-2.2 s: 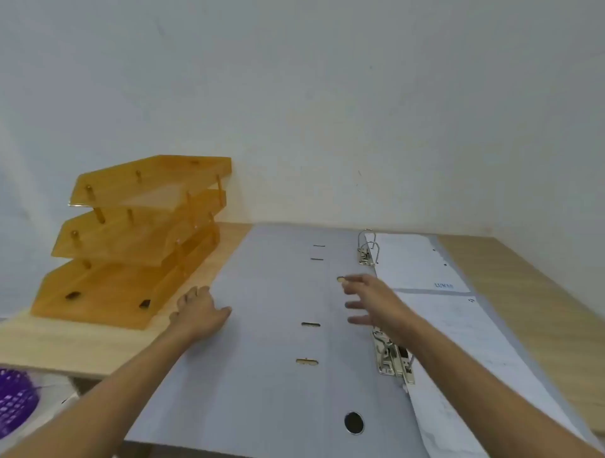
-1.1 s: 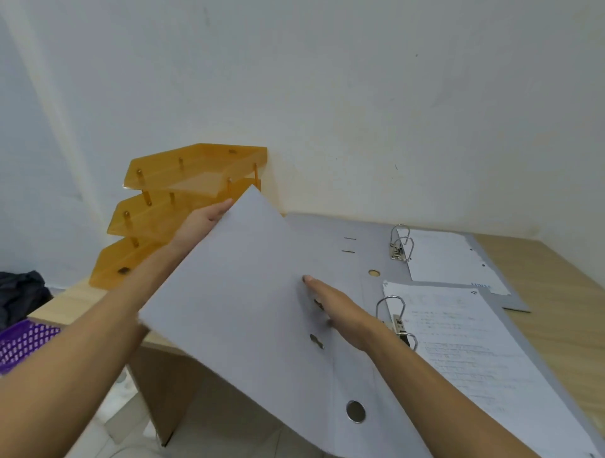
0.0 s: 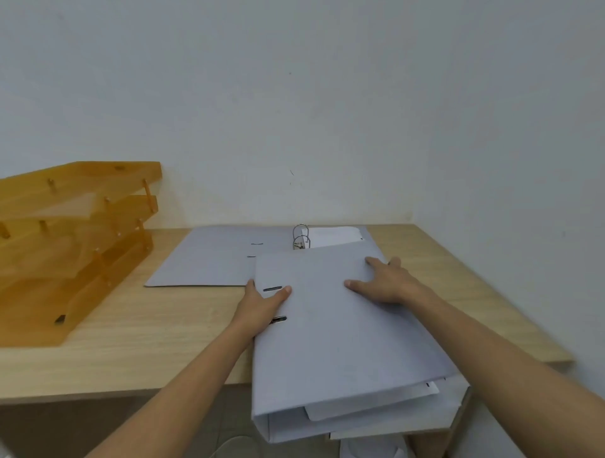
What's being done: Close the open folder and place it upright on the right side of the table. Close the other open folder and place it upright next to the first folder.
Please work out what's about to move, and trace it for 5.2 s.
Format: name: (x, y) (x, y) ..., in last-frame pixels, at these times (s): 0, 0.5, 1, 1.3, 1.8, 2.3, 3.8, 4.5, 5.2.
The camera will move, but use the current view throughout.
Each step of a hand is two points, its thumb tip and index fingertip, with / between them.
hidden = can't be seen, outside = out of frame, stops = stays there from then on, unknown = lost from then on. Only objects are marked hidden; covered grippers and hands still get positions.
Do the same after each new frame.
grey lever arch folder: (340, 340) (339, 344) (349, 340) (343, 335) (360, 270) (439, 261) (450, 194) (435, 200) (435, 200)
left hand: (291, 287)/(272, 284) (289, 284)/(295, 298) (304, 286)/(314, 301) (290, 289)/(320, 311) (352, 254)/(361, 251) (446, 325)/(434, 261) (452, 248)/(432, 225) (427, 276)/(417, 260) (256, 303)/(269, 288)
right hand: (345, 282)/(369, 259) (362, 305)/(371, 292) (372, 301)/(381, 292) (353, 299)/(362, 287) (352, 237)/(357, 209) (455, 278)/(470, 235) (457, 268)/(457, 251) (442, 280)/(445, 266) (300, 284)/(296, 268)

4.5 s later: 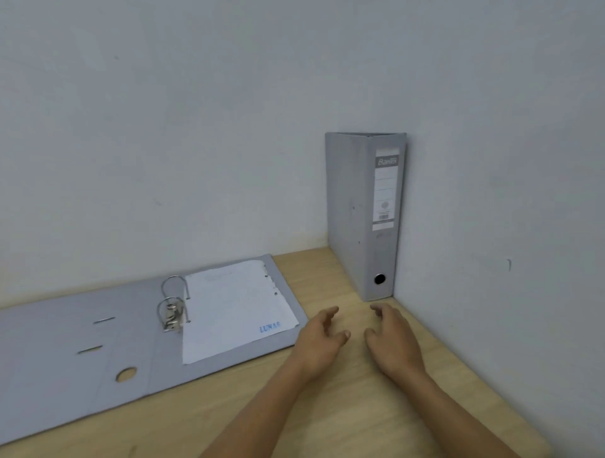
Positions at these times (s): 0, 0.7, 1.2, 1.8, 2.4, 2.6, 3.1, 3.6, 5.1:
grey lever arch folder: (147, 335) (147, 335) (147, 335) (134, 370) (145, 418) (138, 419) (86, 438) (83, 457) (208, 384)
left hand: (349, 333)/(336, 306) outside/(58, 449) outside outside outside outside unknown
right hand: (369, 333)/(371, 309) (126, 420)/(126, 383) (23, 438)/(57, 405) outside/(30, 396) outside outside outside outside outside/(148, 407)

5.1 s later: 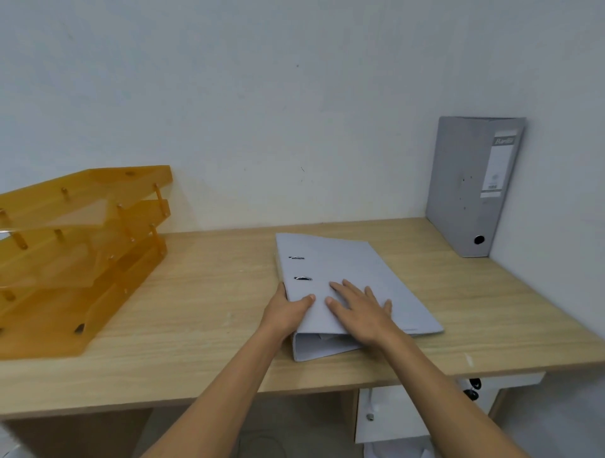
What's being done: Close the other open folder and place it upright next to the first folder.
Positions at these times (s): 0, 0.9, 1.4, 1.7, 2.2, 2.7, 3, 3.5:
grey lever arch folder: (345, 288) (308, 289) (306, 251) (380, 252) (417, 237) (449, 211) (442, 196) (440, 183)
left hand: (313, 296)/(301, 283) (267, 269)/(297, 276) (339, 305)/(330, 268) (396, 317)/(373, 260) (428, 332)/(404, 279) (463, 282)/(431, 248) (459, 265)/(430, 237) (453, 248)/(428, 228)
right hand: (329, 295)/(332, 279) (308, 286)/(309, 272) (323, 325)/(333, 236) (384, 330)/(396, 258) (442, 321)/(433, 291) (468, 295)/(462, 288) (466, 272)/(462, 273) (464, 251)/(469, 262)

